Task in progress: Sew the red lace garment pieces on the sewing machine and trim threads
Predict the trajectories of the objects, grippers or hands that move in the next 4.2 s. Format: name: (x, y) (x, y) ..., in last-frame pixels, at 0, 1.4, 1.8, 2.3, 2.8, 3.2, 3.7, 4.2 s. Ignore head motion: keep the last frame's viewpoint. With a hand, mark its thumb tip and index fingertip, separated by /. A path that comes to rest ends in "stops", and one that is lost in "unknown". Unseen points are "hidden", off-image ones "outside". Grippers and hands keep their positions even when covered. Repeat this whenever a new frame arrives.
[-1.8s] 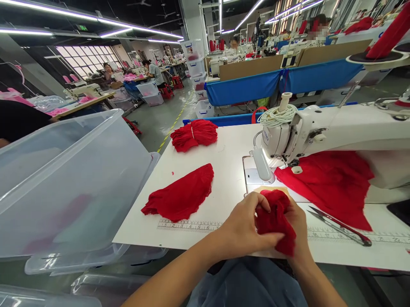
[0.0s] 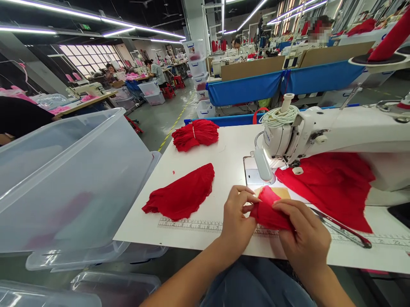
red lace garment piece: (270, 211) (272, 217) (281, 222) (272, 266) (282, 250) (289, 250) (269, 245) (265, 244)
left hand: (261, 217)/(263, 210) (265, 213)/(267, 218) (275, 217)/(277, 209) (289, 252)/(297, 257) (278, 221)/(276, 214) (284, 227)/(278, 218) (264, 212)/(267, 200) (269, 218)/(264, 209)
right hand: (286, 224)/(271, 210) (280, 212)/(274, 195) (296, 217)/(295, 213) (287, 226)/(274, 227) (295, 214)/(289, 212) (303, 215)/(305, 213) (285, 219)/(282, 218) (284, 218)/(276, 217)

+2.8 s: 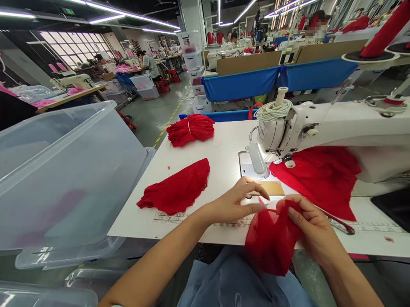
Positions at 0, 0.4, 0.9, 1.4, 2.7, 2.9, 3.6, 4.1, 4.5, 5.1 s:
red lace garment piece: (273, 239) (280, 238) (261, 234) (257, 233) (260, 225) (259, 223) (260, 232) (254, 223) (250, 221) (247, 224)
left hand: (270, 211)/(268, 205) (275, 217)/(270, 209) (257, 203)/(260, 192) (262, 209)/(257, 201) (260, 201)/(261, 205) (248, 202)/(249, 207) (276, 206)/(262, 195) (256, 183)/(248, 191) (265, 189)/(258, 190) (262, 193)/(256, 197)
right hand: (285, 205)/(280, 203) (293, 205)/(295, 203) (276, 210)/(273, 209) (275, 209)/(268, 208) (277, 189)/(273, 197) (286, 205)/(284, 217) (272, 197)/(268, 200) (270, 190)/(273, 207) (264, 188)/(261, 196) (263, 189)/(263, 198)

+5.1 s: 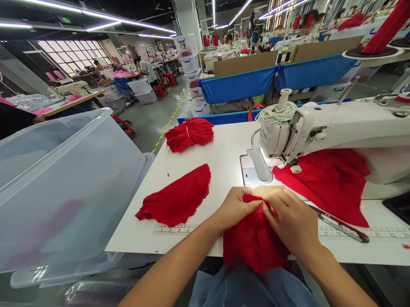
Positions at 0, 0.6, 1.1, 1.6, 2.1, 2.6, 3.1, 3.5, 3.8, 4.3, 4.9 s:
black thread snips: (341, 226) (341, 226) (341, 226) (341, 226) (341, 226) (341, 226) (340, 227) (307, 220) (276, 213) (277, 206) (272, 205)
left hand: (268, 202)/(262, 205) (269, 200)/(265, 200) (269, 201)/(263, 201) (270, 201)/(264, 203) (270, 201)/(262, 205) (270, 202)/(261, 207) (264, 197)/(259, 196) (264, 197)/(261, 198) (264, 198)/(262, 199) (265, 200)/(263, 200) (263, 200)/(265, 202)
right hand: (269, 197)/(269, 206) (269, 200)/(266, 195) (272, 199)/(267, 200) (278, 193)/(274, 197) (276, 194)/(273, 197) (278, 192)/(275, 200) (337, 234)/(342, 224) unknown

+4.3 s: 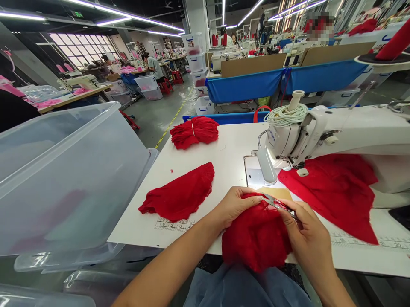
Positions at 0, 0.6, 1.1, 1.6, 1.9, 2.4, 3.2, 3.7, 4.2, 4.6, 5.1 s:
red lace garment piece: (256, 235) (255, 235) (254, 236) (258, 234) (258, 235) (259, 234) (258, 231) (253, 237) (257, 230) (252, 235) (255, 226)
black thread snips: (281, 207) (276, 206) (273, 204) (285, 205) (293, 205) (305, 205) (293, 206) (283, 208) (310, 198) (271, 208) (280, 229)
left hand: (270, 200)/(267, 200) (268, 200)/(269, 203) (269, 201)/(270, 204) (271, 201)/(272, 202) (274, 203)/(272, 206) (273, 204)/(272, 203) (271, 199)/(267, 201) (262, 204)/(263, 211) (265, 197)/(264, 199) (269, 202)/(263, 203) (267, 192)/(260, 193)

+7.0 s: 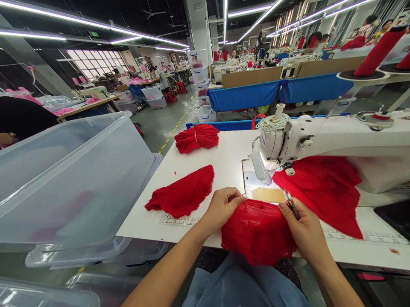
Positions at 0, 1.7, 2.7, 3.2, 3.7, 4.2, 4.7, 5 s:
red lace garment piece: (258, 232) (245, 226) (243, 230) (246, 229) (251, 237) (251, 235) (247, 234) (245, 236)
black thread snips: (291, 206) (330, 230) (334, 228) stops
left hand: (246, 196)/(241, 204) (243, 189)/(247, 187) (258, 197)/(256, 197) (259, 197)/(259, 200) (254, 204)/(257, 210) (253, 198)/(255, 206) (247, 196)/(251, 205) (248, 202)/(254, 207)
right hand: (278, 202)/(283, 215) (332, 234)/(327, 221) (271, 211)/(275, 214) (271, 213)/(272, 214) (267, 211)/(262, 212) (273, 206)/(270, 213) (267, 204)/(266, 208) (260, 210)/(257, 201)

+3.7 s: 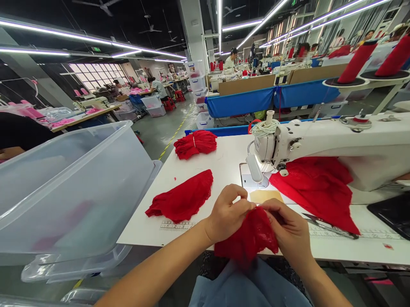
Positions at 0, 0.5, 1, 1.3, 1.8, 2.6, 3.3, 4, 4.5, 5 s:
red lace garment piece: (249, 236) (248, 234) (245, 234) (243, 236) (246, 236) (246, 234) (249, 242) (249, 239) (247, 241) (248, 257)
left hand: (250, 204)/(254, 210) (249, 199)/(251, 206) (244, 197)/(248, 205) (245, 203)/(251, 207) (252, 210)/(251, 215) (252, 205)/(248, 208) (257, 222)/(237, 214) (250, 210)/(259, 210) (253, 208)/(252, 209) (254, 247)/(245, 249)
right hand: (263, 210)/(258, 212) (267, 206)/(265, 213) (263, 204)/(262, 208) (257, 211)/(253, 202) (262, 213)/(258, 215) (263, 215)/(268, 223) (262, 225)/(265, 231) (260, 214)/(259, 211) (252, 216)/(253, 212) (256, 247)/(263, 257)

